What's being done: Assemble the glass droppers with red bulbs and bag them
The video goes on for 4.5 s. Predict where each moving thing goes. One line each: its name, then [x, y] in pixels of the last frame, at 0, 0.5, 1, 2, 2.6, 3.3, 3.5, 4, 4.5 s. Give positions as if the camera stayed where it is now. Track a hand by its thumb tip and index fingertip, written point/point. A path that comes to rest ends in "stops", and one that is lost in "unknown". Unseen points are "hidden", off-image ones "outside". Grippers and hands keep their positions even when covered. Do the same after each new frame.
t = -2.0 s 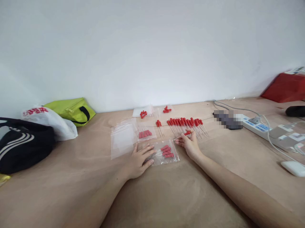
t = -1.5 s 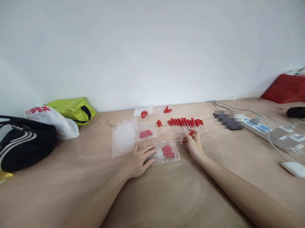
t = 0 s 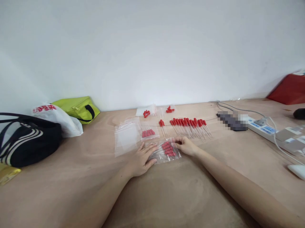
clear zip bag: [167, 151] [164, 152] [167, 157] [149, 131] stops
clear zip bag: hidden hidden hidden [124, 138] [145, 168] [157, 160] [160, 159] [161, 159] [163, 155]
left hand: [156, 160]/[160, 149] [155, 159]/[160, 148] [156, 161]/[161, 150] [123, 142]/[112, 137] [143, 155]/[145, 153] unknown
right hand: [170, 147]/[169, 147] [173, 158]/[169, 147] [169, 149]/[172, 148] [153, 130]/[155, 129] [175, 150]/[174, 150] [178, 158]/[173, 157] [178, 158]/[174, 157] [177, 180]/[166, 164] [178, 160]/[180, 162]

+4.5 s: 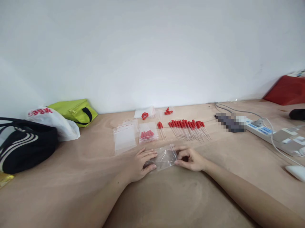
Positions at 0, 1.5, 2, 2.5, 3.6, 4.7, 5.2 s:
glass dropper with red bulb: hidden [187, 142] [172, 151] [165, 161] stops
glass dropper with red bulb: hidden [164, 130] [164, 130] [164, 130] [187, 142] [163, 157] [163, 157]
left hand: [156, 166]/[159, 156] [156, 166]/[159, 155] [155, 166]/[157, 151] [155, 166]/[158, 156] [155, 166]/[153, 163] [155, 167]/[154, 160] [156, 168]/[149, 163]
right hand: [177, 163]/[179, 165] [187, 137]/[191, 132] [177, 151]/[177, 148] [177, 142]/[174, 143] [186, 140]/[191, 132] [177, 147]/[174, 148] [160, 128]/[161, 127]

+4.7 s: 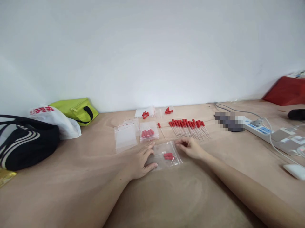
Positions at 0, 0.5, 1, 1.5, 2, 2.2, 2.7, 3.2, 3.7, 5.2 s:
glass dropper with red bulb: [161, 129] [160, 127] [183, 134] [185, 138] [170, 149] [167, 151] [164, 152] stops
glass dropper with red bulb: hidden hidden hidden [173, 128] [173, 128] [173, 128] [173, 128] [170, 127] [188, 134] [180, 140]
left hand: [156, 164]/[155, 158] [157, 166]/[150, 161] [156, 165]/[157, 157] [156, 165]/[153, 160] [157, 165]/[156, 153] [156, 165]/[156, 153] [156, 165]/[156, 153] [155, 165]/[155, 157] [156, 164]/[158, 155] [155, 163]/[157, 151]
right hand: [177, 146]/[174, 146] [160, 127]/[161, 126] [181, 130]/[184, 120] [184, 135]/[189, 130] [173, 147]/[176, 146] [172, 149]/[170, 148] [176, 137]/[174, 138] [172, 127]/[170, 124] [186, 132]/[192, 121] [180, 138]/[183, 137]

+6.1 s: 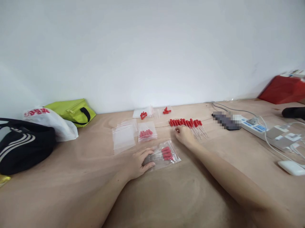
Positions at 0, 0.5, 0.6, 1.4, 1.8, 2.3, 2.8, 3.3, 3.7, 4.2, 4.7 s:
clear zip bag: [164, 155] [164, 155] [164, 155] [164, 155] [164, 154] [164, 154] [163, 155] [177, 131] [163, 129] stops
clear zip bag: [123, 138] [123, 138] [123, 138] [123, 138] [123, 138] [123, 138] [123, 138] [123, 138] [123, 136] [123, 134] [166, 159]
glass dropper with red bulb: [173, 126] [172, 124] [174, 122] [180, 138] [167, 146] [162, 149] hidden hidden hidden hidden hidden
left hand: [154, 164]/[155, 155] [154, 164]/[155, 156] [154, 164]/[155, 156] [154, 163]/[154, 157] [153, 163]/[155, 151] [154, 163]/[155, 152] [153, 163]/[156, 154] [150, 158]/[152, 153] [130, 143]/[123, 138] [126, 139]/[127, 133] [153, 156]/[156, 143]
right hand: [177, 131]/[175, 131] [171, 124]/[174, 125] [172, 123]/[174, 126] [179, 134]/[182, 132] [170, 144]/[173, 143] [167, 144]/[170, 144] [169, 150]/[174, 152] [185, 127]/[185, 127] [167, 134]/[166, 132] [169, 144]/[169, 146] [176, 155]/[176, 148]

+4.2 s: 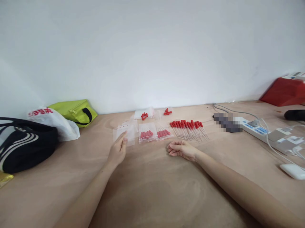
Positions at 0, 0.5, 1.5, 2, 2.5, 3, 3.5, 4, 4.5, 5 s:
clear zip bag: [124, 135] [166, 160] [164, 163] [162, 163] [164, 159] [167, 159] stops
glass dropper with red bulb: hidden hidden hidden hidden hidden [189, 126] [187, 122] [187, 137] [192, 139] [184, 145]
left hand: [126, 140]/[128, 134] [153, 157]/[157, 144] [163, 178]/[168, 162] [163, 177]/[168, 160] [155, 165]/[161, 154] [156, 166]/[162, 157] [157, 166]/[162, 157] [158, 164]/[162, 157] [157, 164]/[161, 158] [160, 170]/[162, 155]
right hand: [170, 146]/[169, 147] [176, 157]/[176, 150] [178, 160]/[176, 162] [177, 181]/[167, 172] [180, 168]/[174, 168] [185, 127]/[186, 129] [186, 124]/[187, 127] [185, 137]/[189, 134] [187, 139]/[196, 128] [184, 142]/[186, 142]

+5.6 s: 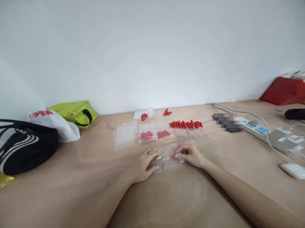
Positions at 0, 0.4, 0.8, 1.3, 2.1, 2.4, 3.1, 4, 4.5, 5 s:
glass dropper with red bulb: hidden [189, 127] [188, 124] [189, 139] [171, 151] [167, 153] stops
glass dropper with red bulb: hidden hidden hidden hidden hidden hidden [188, 127] [187, 138] [178, 144] [169, 151]
left hand: [158, 167]/[161, 154] [157, 165]/[158, 160] [156, 167]/[159, 160] [157, 166]/[159, 159] [157, 167]/[159, 154] [157, 166]/[159, 157] [157, 167]/[159, 157] [157, 167]/[159, 157] [157, 167]/[159, 153] [157, 166]/[158, 153]
right hand: [176, 156]/[177, 156] [188, 128]/[187, 127] [188, 126]/[189, 120] [188, 135]/[193, 131] [175, 150]/[173, 152] [177, 147]/[177, 148] [185, 129]/[184, 127] [185, 135]/[192, 129] [181, 138]/[183, 138] [175, 147]/[176, 151]

